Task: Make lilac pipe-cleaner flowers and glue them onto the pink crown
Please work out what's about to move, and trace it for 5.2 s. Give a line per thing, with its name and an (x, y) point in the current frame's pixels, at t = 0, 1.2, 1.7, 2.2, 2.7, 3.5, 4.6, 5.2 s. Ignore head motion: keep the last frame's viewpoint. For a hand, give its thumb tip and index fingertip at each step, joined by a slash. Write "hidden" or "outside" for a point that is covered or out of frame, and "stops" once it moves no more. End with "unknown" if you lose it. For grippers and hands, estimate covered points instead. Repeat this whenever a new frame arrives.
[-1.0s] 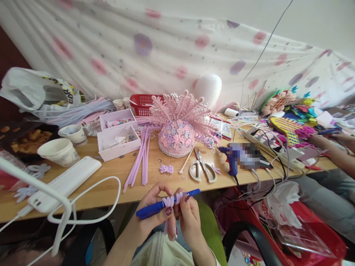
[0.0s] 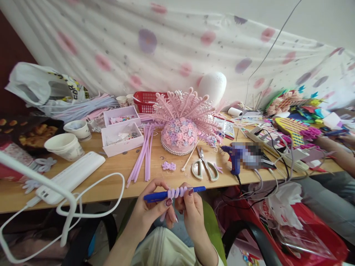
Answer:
blue marker pen: (174, 194) (178, 189) (180, 188) (175, 187) (176, 190) (154, 164) (161, 162) (161, 162)
lilac pipe cleaner: (177, 193) (178, 189) (180, 188) (180, 188) (185, 185) (201, 177) (184, 193) (181, 199)
left hand: (172, 197)/(166, 190) (176, 191)/(174, 199) (179, 190)/(180, 192) (183, 191)/(177, 199) (177, 193)/(182, 186) (152, 169)/(156, 160) (186, 188)/(183, 191) (181, 187)/(179, 189)
right hand: (189, 188)/(181, 205) (184, 186)/(179, 203) (183, 187)/(180, 203) (186, 182)/(175, 202) (180, 183)/(172, 190) (206, 175)/(197, 189) (198, 181)/(185, 189) (179, 208)/(178, 201)

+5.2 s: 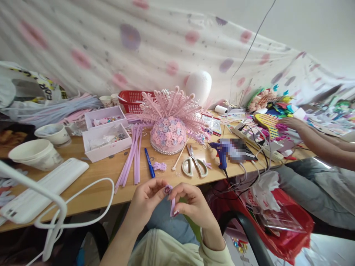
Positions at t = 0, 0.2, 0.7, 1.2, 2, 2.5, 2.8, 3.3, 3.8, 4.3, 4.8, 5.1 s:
lilac pipe cleaner: (172, 198) (173, 198) (169, 194) (169, 196) (168, 199) (171, 199) (171, 199) (168, 205) (165, 204) (172, 201) (172, 198) (174, 196)
left hand: (172, 187)/(169, 188) (174, 189)/(171, 189) (167, 188)/(165, 189) (169, 192)/(169, 194) (170, 191)/(167, 193) (172, 193)/(170, 195) (171, 194)/(170, 199) (170, 200)/(170, 209) (163, 197)/(164, 206) (169, 197)/(169, 207) (174, 193)/(173, 203) (174, 189)/(171, 201)
right hand: (170, 208)/(169, 201) (168, 201)/(175, 202) (169, 194)/(174, 199) (168, 199)/(176, 202) (168, 205)/(169, 201) (168, 205)/(168, 201) (169, 203)/(173, 204) (172, 195)/(172, 209) (171, 194)/(175, 208) (181, 188)/(180, 204) (171, 186)/(176, 206) (174, 181)/(174, 200)

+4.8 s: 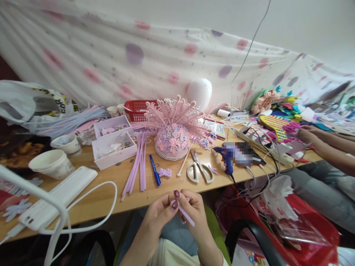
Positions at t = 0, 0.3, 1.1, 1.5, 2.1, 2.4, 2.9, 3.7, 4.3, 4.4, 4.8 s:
lilac pipe cleaner: (177, 205) (179, 203) (172, 199) (173, 205) (170, 195) (168, 207) (171, 214) (169, 234) (165, 204) stops
left hand: (180, 200)/(179, 210) (179, 196)/(177, 209) (170, 192)/(174, 196) (170, 192)/(170, 201) (172, 194)/(168, 201) (171, 204)/(167, 210) (174, 210)/(172, 214) (169, 232)/(171, 233) (168, 205)/(163, 214) (168, 204)/(163, 214) (169, 202)/(166, 214)
right hand: (176, 193)/(182, 214) (179, 187)/(180, 207) (180, 186)/(178, 208) (176, 203)/(178, 226) (176, 199)/(165, 199) (176, 213)/(168, 225) (170, 222)/(165, 239) (173, 241)/(172, 246) (169, 211)/(162, 228) (169, 210)/(162, 227) (171, 206)/(168, 221)

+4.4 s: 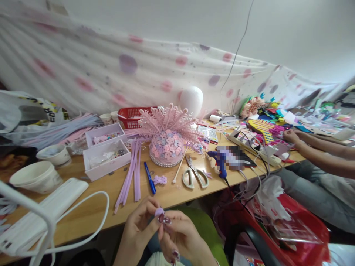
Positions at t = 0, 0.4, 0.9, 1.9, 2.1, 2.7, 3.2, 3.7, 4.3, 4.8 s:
lilac pipe cleaner: (160, 214) (160, 211) (158, 212) (164, 219) (163, 216) (160, 216) (160, 215) (164, 217) (164, 207) (164, 205)
left hand: (163, 213)/(158, 224) (164, 211)/(161, 223) (154, 202)/(152, 213) (162, 213)/(158, 223) (160, 209)/(157, 215) (159, 207)/(154, 215) (159, 205)/(149, 219) (163, 206)/(158, 223) (164, 205)/(164, 213) (159, 202)/(163, 207)
right hand: (164, 219)/(157, 238) (166, 214)/(163, 231) (164, 207)/(162, 214) (173, 203)/(167, 209) (175, 210)/(164, 200) (167, 210)/(159, 210) (165, 212)/(156, 213) (169, 216)/(159, 220) (168, 205)/(170, 218) (166, 202)/(169, 215)

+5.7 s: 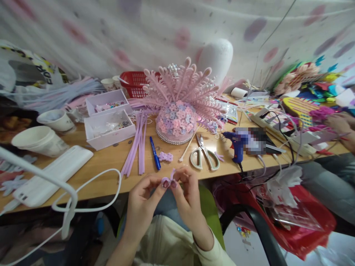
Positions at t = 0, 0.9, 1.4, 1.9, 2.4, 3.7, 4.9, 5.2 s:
lilac pipe cleaner: (169, 180) (171, 191) (173, 188) (176, 192) (174, 174) (174, 181) (175, 179) (178, 177)
left hand: (168, 181)/(168, 186) (163, 189)/(169, 193) (167, 185)/(172, 189) (165, 191)/(174, 191) (167, 184)/(172, 186) (165, 188)/(174, 184) (168, 174)/(172, 182) (170, 172)/(172, 179)
right hand: (172, 181)/(171, 176) (176, 181)/(177, 209) (179, 175)/(175, 196) (182, 180)/(177, 197) (172, 172)/(176, 193) (171, 169)/(178, 195) (177, 169)/(174, 191) (179, 167)/(177, 189)

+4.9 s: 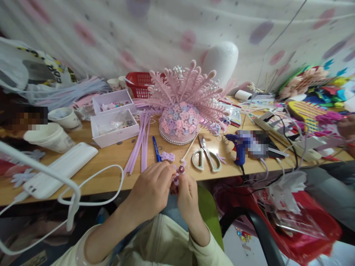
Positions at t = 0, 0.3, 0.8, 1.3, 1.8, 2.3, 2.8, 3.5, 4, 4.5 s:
lilac pipe cleaner: (176, 178) (180, 176) (178, 174) (175, 174) (175, 177) (181, 178) (177, 177) (169, 174) (166, 178) (169, 176)
left hand: (170, 173)/(174, 181) (172, 172)/(174, 178) (171, 176)/(174, 178) (170, 175)/(171, 179) (169, 183)/(173, 182) (176, 182)/(172, 190) (175, 173)/(175, 185) (166, 169)/(167, 177) (163, 177)/(163, 187) (169, 175)/(166, 174)
right hand: (180, 169)/(176, 190) (181, 167)/(178, 188) (181, 168)/(177, 192) (175, 172)/(172, 168) (176, 174)/(174, 182) (182, 180)/(178, 183) (183, 174)/(180, 183) (176, 180)/(171, 169) (170, 183)/(165, 177) (173, 181)/(166, 180)

